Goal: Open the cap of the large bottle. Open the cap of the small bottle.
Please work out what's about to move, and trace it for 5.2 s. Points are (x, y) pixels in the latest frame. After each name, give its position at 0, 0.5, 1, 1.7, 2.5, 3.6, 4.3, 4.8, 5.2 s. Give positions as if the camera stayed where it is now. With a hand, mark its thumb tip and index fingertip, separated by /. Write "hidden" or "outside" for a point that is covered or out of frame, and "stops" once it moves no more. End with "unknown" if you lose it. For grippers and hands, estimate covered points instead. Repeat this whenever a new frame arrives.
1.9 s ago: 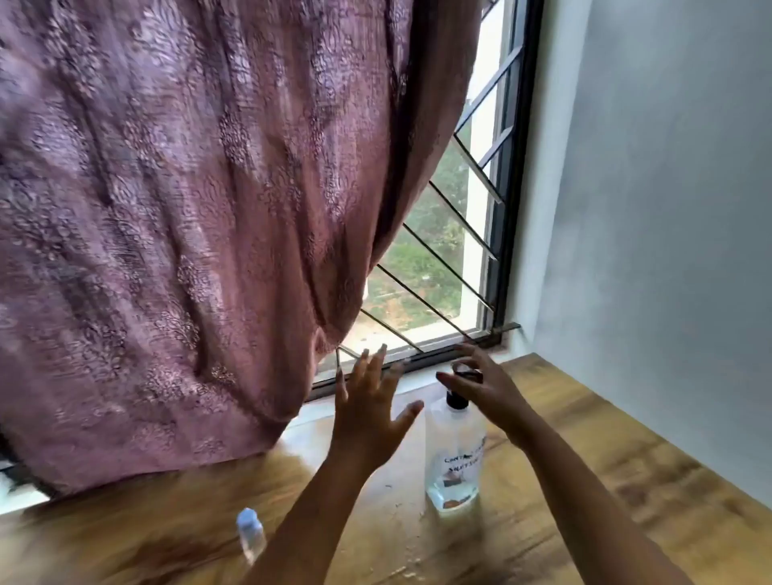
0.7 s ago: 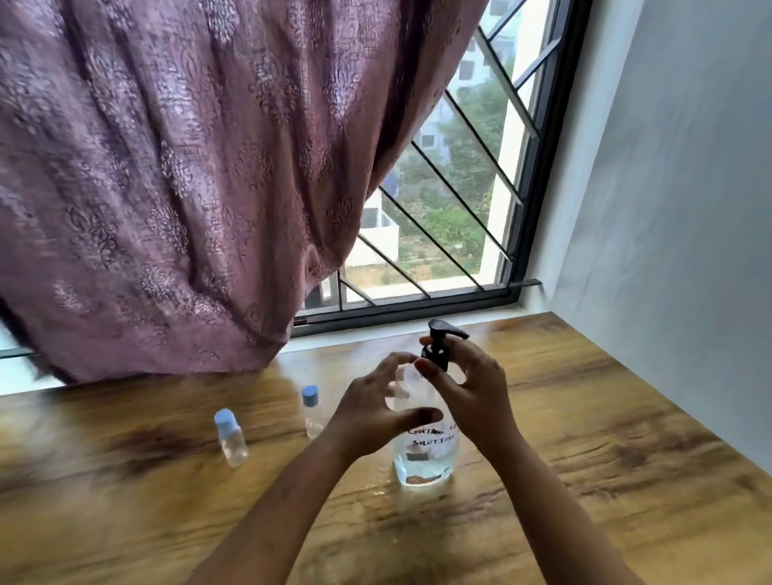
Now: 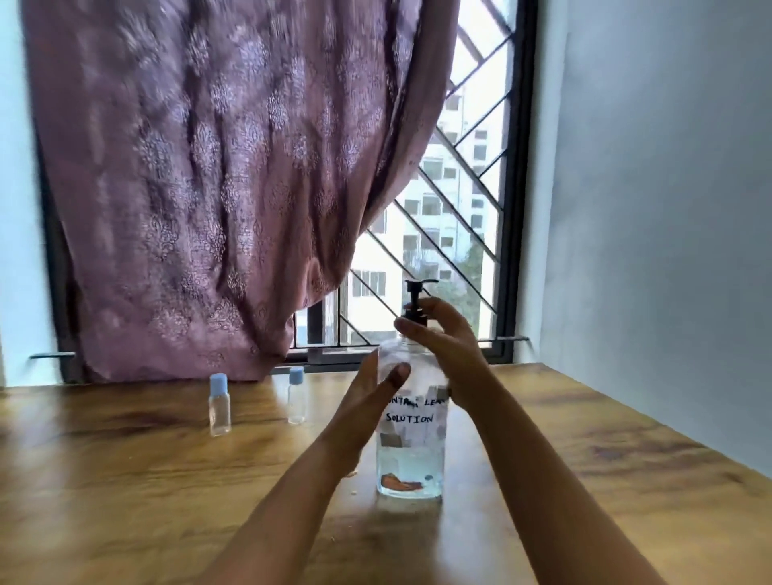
black pump cap: (416, 303) (413, 306) (415, 307) (413, 304) (426, 257) (489, 213) (494, 446) (469, 463) (469, 463)
left hand: (414, 362)/(411, 335) (417, 373)/(402, 343) (421, 389)/(394, 345) (431, 390)/(393, 343) (429, 400)/(380, 341) (384, 365)/(357, 320) (328, 410)/(304, 374) (253, 407)/(241, 374) (227, 405)/(233, 383)
right hand: (394, 325)/(401, 312) (403, 323)/(412, 313) (413, 325)/(418, 314) (412, 300)/(415, 292) (415, 272)/(418, 255) (462, 233)/(484, 213) (495, 441)/(501, 437) (454, 352)/(467, 334) (277, 391)/(276, 364)

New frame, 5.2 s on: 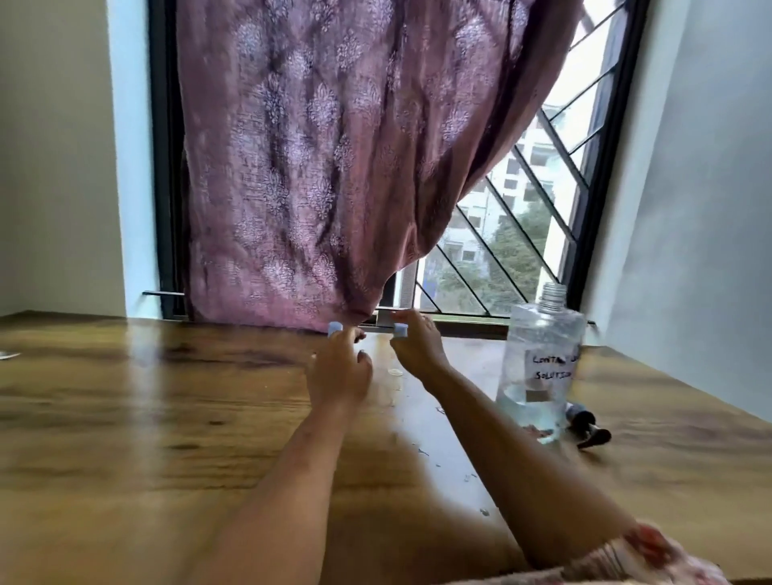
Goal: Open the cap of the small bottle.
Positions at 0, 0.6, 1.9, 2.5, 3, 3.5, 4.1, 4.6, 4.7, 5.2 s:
small clear bottle: (397, 357) (392, 355) (422, 400) (421, 400) (420, 400) (420, 401) (420, 399) (419, 400) (419, 399) (411, 394)
small blue cap: (401, 329) (396, 333) (428, 365) (428, 364) (428, 363) (428, 362) (428, 362) (428, 362) (437, 349) (444, 364)
left hand: (358, 349)/(359, 330) (404, 357)/(386, 341) (438, 395)/(418, 361) (438, 401)/(419, 367) (435, 402)/(411, 356) (435, 402)/(399, 345) (436, 401)/(401, 346) (435, 404)/(402, 350) (435, 404)/(404, 351) (426, 403)/(414, 374)
right hand: (399, 341)/(393, 317) (385, 337)/(391, 326) (413, 372)/(425, 349) (413, 372)/(414, 352) (419, 369)/(413, 352) (415, 372)/(413, 343) (413, 365)/(418, 353) (420, 369)/(411, 352) (426, 354)/(419, 334) (436, 359)/(441, 362)

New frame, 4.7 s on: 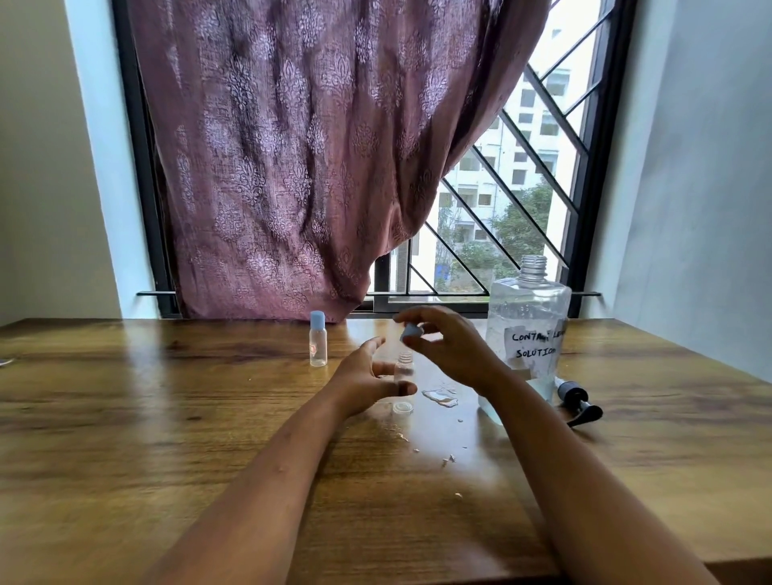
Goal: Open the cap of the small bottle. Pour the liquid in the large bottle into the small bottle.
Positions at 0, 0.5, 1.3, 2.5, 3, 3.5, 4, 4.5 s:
large clear labelled bottle: (527, 340) (527, 340) (527, 340) (498, 348) (506, 358) (502, 355) stops
small blue cap: (413, 332) (424, 347) (435, 386) stops
left hand: (416, 389)/(387, 336) (407, 388)/(394, 359) (419, 393)/(406, 370) stops
right hand: (403, 338)/(395, 318) (417, 342)/(422, 345) (442, 332)/(433, 326) (470, 368)/(472, 292) (489, 390)/(455, 317) (499, 387)/(452, 319) (497, 384)/(450, 319) (496, 379)/(448, 317)

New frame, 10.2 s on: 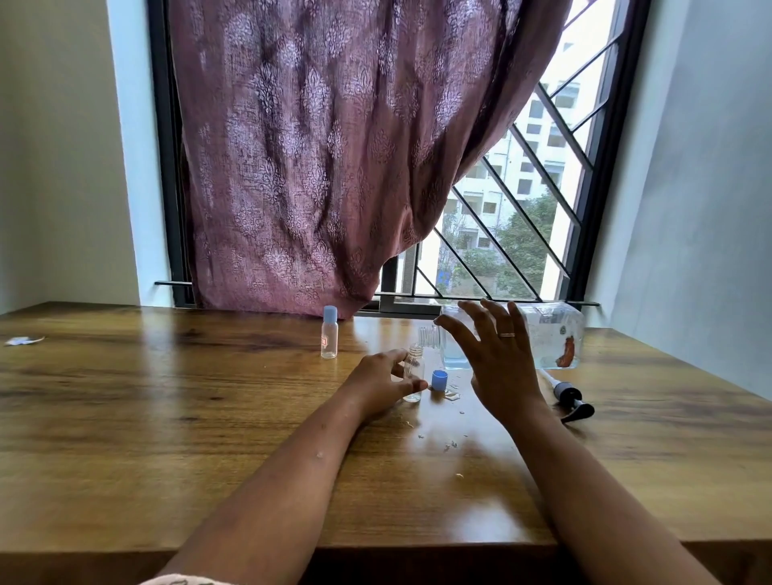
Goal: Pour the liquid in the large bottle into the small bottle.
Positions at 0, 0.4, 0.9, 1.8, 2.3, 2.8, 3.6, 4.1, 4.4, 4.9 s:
large clear labelled bottle: (508, 335) (508, 336) (507, 336) (507, 336) (507, 335) (506, 336) (507, 337) (523, 336) stops
left hand: (427, 381)/(417, 359) (427, 386)/(417, 358) (425, 391)/(415, 355) (426, 391)/(412, 353) (425, 389)/(410, 349) (424, 388)/(408, 347) (427, 390)/(412, 350) (427, 388)/(407, 345) (426, 387)/(408, 349) (420, 386)/(404, 359)
right hand: (500, 359)/(447, 310) (498, 360)/(447, 311) (497, 361)/(447, 311) (500, 360)/(447, 310) (500, 358)/(447, 310) (499, 360)/(446, 311) (495, 362)/(451, 304) (487, 323)/(558, 275) (497, 313)/(562, 282) (448, 376)/(427, 352)

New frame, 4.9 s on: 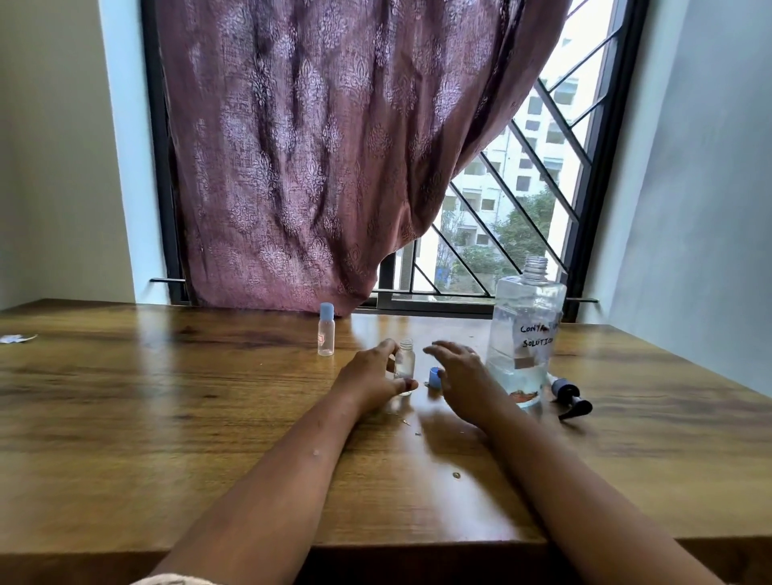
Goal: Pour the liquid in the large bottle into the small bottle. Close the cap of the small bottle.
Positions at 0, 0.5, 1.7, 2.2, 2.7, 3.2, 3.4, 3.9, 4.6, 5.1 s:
small blue cap: (434, 378) (433, 344) (403, 332) stops
left hand: (418, 384)/(401, 357) (419, 381)/(402, 356) (410, 371)/(400, 340) (409, 372)/(399, 343) (410, 372)/(401, 340) (410, 373)/(401, 353) (412, 374)/(404, 349) (413, 375)/(405, 350) (411, 374)/(401, 352) (408, 373)/(399, 357)
right hand: (445, 373)/(425, 349) (427, 346)/(430, 332) (391, 338)/(408, 313) (401, 339)/(390, 322) (394, 344)/(391, 318) (393, 345)/(392, 305) (388, 344)/(403, 314) (389, 340)/(405, 315) (400, 345)/(390, 322) (395, 347)/(401, 332)

